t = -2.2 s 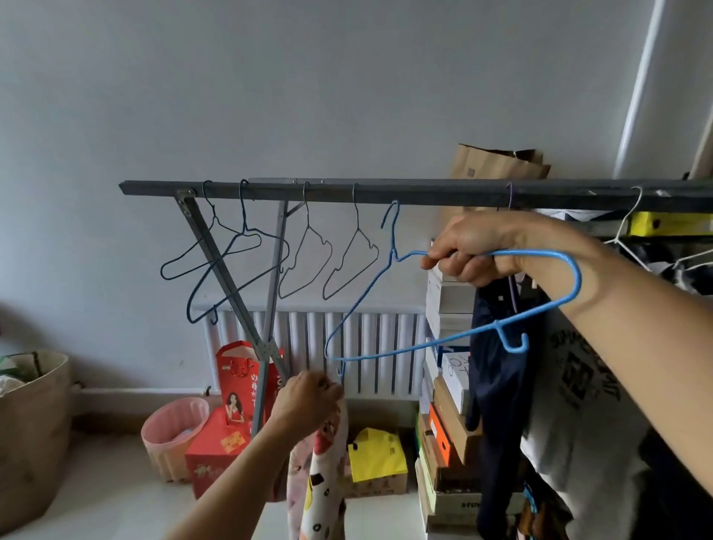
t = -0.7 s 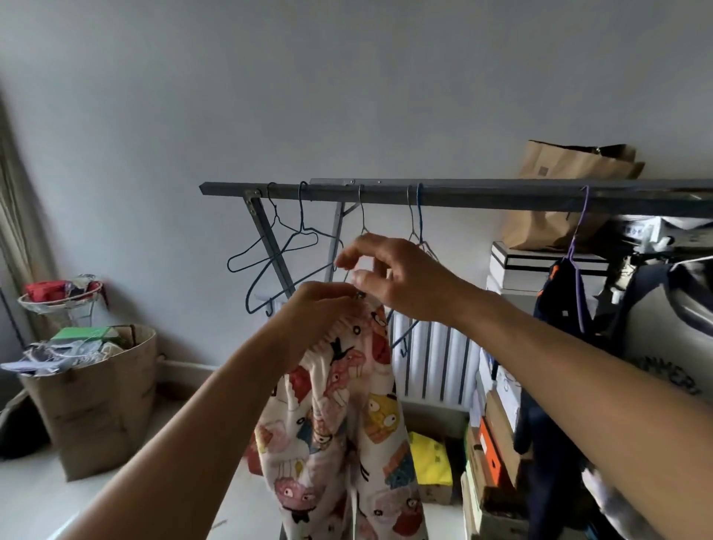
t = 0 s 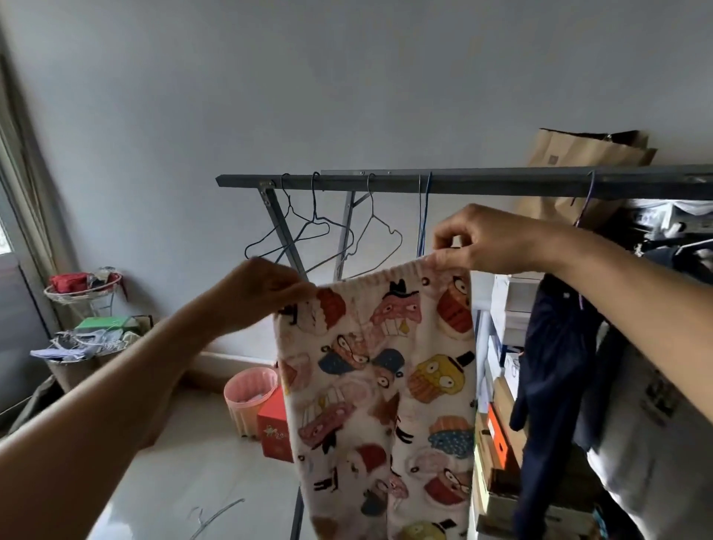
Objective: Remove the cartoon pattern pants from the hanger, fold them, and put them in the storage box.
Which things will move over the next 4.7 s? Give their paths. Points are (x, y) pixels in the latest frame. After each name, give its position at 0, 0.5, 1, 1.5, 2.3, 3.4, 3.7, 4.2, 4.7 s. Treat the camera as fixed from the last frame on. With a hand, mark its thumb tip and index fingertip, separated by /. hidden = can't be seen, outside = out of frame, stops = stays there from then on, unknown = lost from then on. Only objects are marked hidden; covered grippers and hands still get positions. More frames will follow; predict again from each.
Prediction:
cartoon pattern pants: (379, 395) (379, 385) (388, 386) (377, 410) (374, 389) (524, 379) (518, 382) (526, 390) (484, 381)
left hand: (326, 288)/(320, 303) (358, 247)/(341, 234) (368, 291)/(337, 276) (373, 301)/(354, 321) (349, 263)/(342, 268) (414, 245)/(506, 279) (468, 294)/(474, 296) (454, 307)/(450, 309) (469, 296)/(467, 298)
right hand: (421, 258)/(439, 268) (440, 248)/(469, 249) (424, 235)/(447, 230) (416, 279)/(426, 273) (394, 275)/(391, 242) (549, 252)/(527, 256) (567, 270)/(533, 277) (545, 284)/(527, 279) (527, 306)/(503, 307)

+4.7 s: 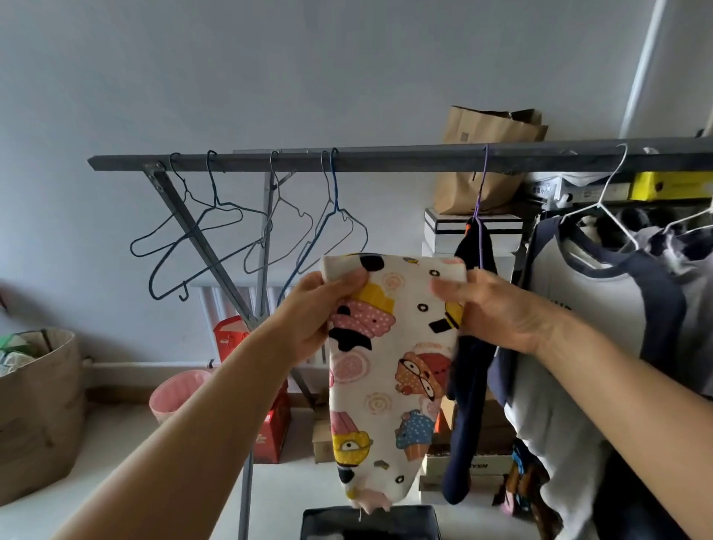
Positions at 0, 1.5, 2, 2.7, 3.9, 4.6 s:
cartoon pattern pants: (388, 367) (438, 417) (376, 357) (383, 364) (362, 334) (335, 391)
left hand: (368, 280)/(371, 282) (480, 372)/(429, 308) (345, 311)/(356, 300) (350, 302)/(370, 296) (348, 320)/(348, 320) (307, 357)/(342, 355)
right hand: (423, 287)/(405, 288) (397, 259)/(418, 275) (402, 296)/(433, 267) (400, 318)/(384, 310) (391, 331)/(408, 319) (351, 370)/(341, 368)

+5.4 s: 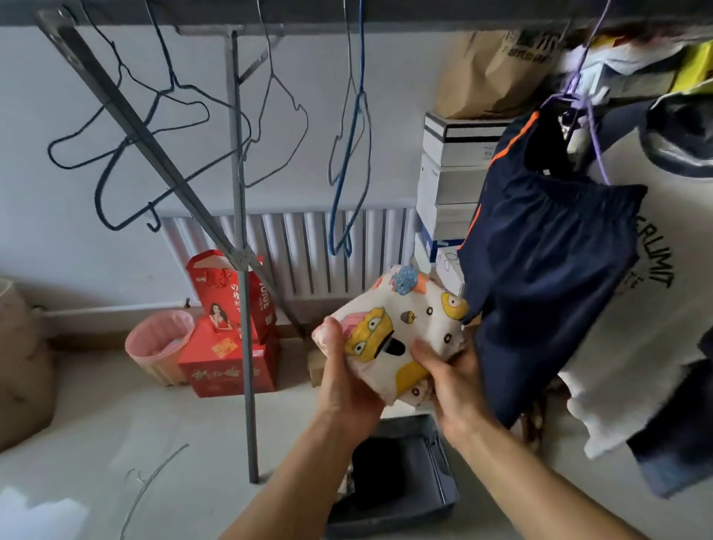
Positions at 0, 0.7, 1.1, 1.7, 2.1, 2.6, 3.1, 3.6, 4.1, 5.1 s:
cartoon pattern pants: (392, 332) (402, 382) (386, 405) (391, 441) (404, 454) (413, 457) (421, 464) (419, 459) (409, 454) (417, 449)
left hand: (338, 321)/(389, 325) (381, 373)/(377, 360) (379, 402)/(372, 394) (374, 437)/(374, 430) (391, 469)/(396, 455) (424, 486)/(417, 466) (402, 487)/(406, 482) (389, 465)/(379, 448) (410, 508)/(390, 457) (394, 457)/(382, 449)
right hand: (406, 343)/(429, 320) (417, 378)/(408, 371) (404, 387)/(403, 382) (411, 445)/(404, 441) (423, 458)/(414, 448) (420, 443)/(416, 441) (420, 441)/(413, 433) (414, 434)/(409, 429) (411, 438)/(404, 426) (394, 445)/(395, 443)

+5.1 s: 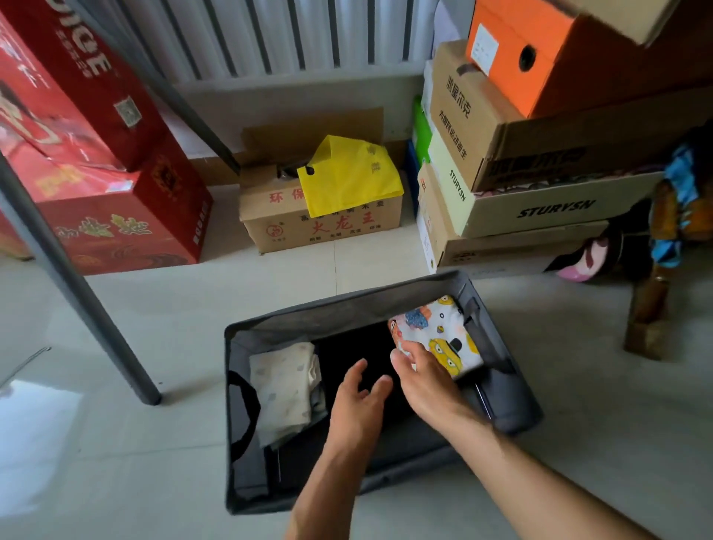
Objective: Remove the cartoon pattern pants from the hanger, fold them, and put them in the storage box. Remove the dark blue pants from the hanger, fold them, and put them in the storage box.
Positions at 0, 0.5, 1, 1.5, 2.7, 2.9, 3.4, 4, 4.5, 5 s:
left hand: (393, 375)/(368, 356) outside unknown
right hand: (394, 349)/(398, 342) outside unknown

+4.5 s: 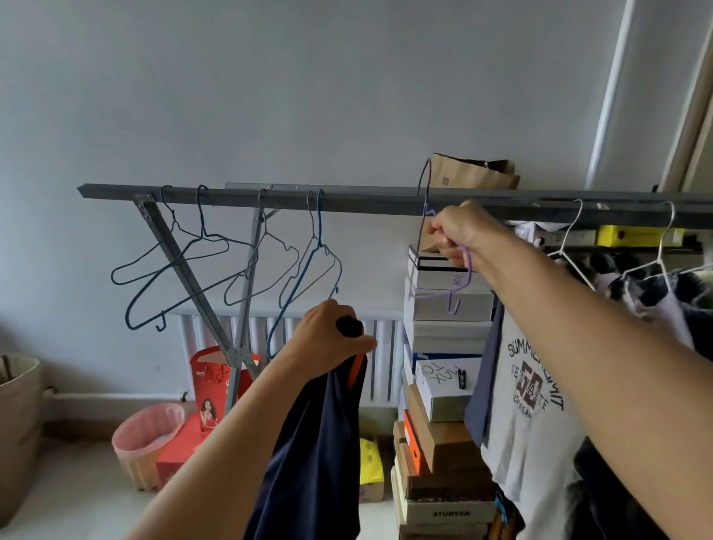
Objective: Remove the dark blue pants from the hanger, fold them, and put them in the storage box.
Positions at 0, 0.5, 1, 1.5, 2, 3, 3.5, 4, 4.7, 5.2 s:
dark blue pants with orange stripe: (317, 445) (348, 439) (293, 402) (305, 444) (310, 397) (318, 442) (318, 431) (376, 429) (513, 397) (507, 432)
purple hanger: (440, 256) (414, 301) (448, 303) stops
left hand: (371, 337)/(352, 338) (350, 332)/(330, 320) (277, 286)/(271, 274) (196, 323)/(205, 321) (202, 288)/(194, 280) (303, 333)/(262, 363) (285, 321)/(292, 317) (293, 325)/(307, 329) (442, 363)/(447, 373) (484, 365)/(467, 374)
right hand: (443, 223)/(426, 229) (413, 288)/(411, 294) (322, 364)/(334, 365) (345, 320)/(375, 331) (358, 297)/(372, 289) (351, 328)/(353, 300) (293, 357)/(299, 322) (380, 288)/(379, 257) (548, 268)/(542, 233) (568, 277)/(566, 264)

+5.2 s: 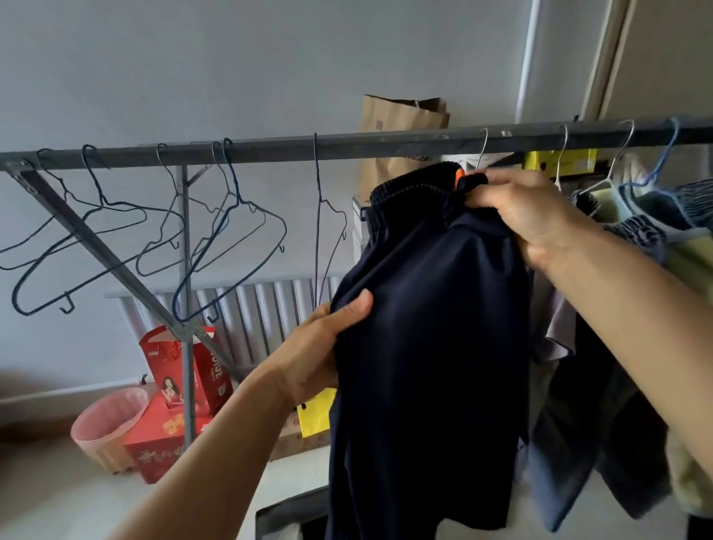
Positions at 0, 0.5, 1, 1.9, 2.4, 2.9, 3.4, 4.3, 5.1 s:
dark blue pants with orange stripe: (432, 356) (418, 383) (433, 347) (460, 365) (463, 393) (459, 352) (442, 368) (362, 475) (256, 481)
left hand: (381, 295)/(380, 309) (372, 287)/(385, 291) (374, 269)/(372, 265) (417, 231)/(425, 243) (414, 244)/(420, 257) (377, 313)/(448, 351) (423, 349)/(431, 345) (345, 443)/(346, 421) (228, 465)/(234, 458)
right hand: (459, 202)/(453, 189) (466, 290)/(446, 289) (478, 265)/(477, 258) (523, 265)/(554, 282) (466, 310)/(464, 301) (423, 286)/(442, 299) (446, 338)/(438, 328) (341, 331)/(364, 351) (264, 456)/(272, 437)

